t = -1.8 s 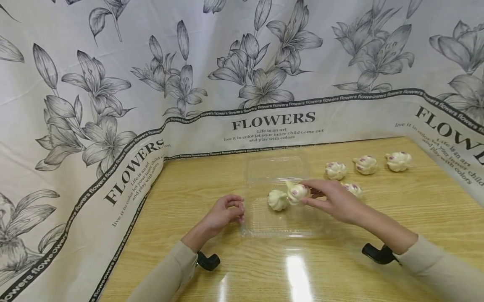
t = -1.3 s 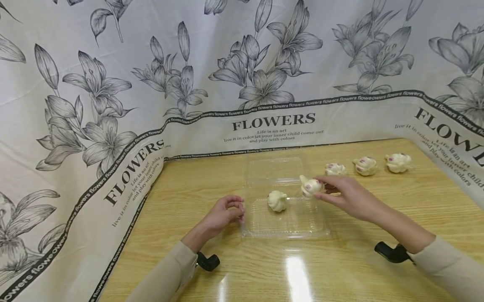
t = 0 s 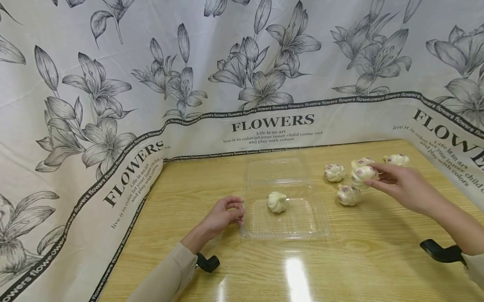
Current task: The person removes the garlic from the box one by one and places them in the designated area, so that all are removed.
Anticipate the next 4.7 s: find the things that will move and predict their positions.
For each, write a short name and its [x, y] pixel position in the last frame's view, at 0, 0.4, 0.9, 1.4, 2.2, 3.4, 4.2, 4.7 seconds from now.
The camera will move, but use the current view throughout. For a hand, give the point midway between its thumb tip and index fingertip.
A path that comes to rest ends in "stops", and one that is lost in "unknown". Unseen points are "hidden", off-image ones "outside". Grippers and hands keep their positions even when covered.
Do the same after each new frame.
white garlic bulb with purple marks: [363, 174] [376, 178] [382, 185] stops
right hand: [374, 175] [385, 177] [392, 181] [392, 182] [393, 183] [387, 176] [336, 188] [313, 196]

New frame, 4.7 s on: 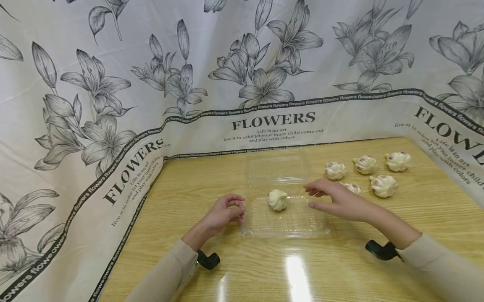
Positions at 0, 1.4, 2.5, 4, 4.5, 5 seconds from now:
white garlic bulb with purple marks: [278, 200] [266, 211] [264, 219] [258, 210] stops
right hand: [314, 195] [280, 208] [271, 219] [267, 212] stops

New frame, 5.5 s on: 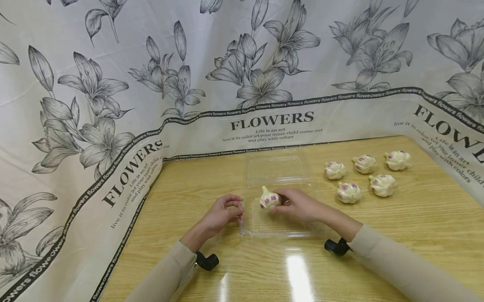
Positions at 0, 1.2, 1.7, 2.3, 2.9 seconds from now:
white garlic bulb with purple marks: [269, 200] [308, 183] [328, 177] [358, 171] [390, 167]
right hand: [278, 207] [315, 189] [335, 184] [367, 178] [397, 172]

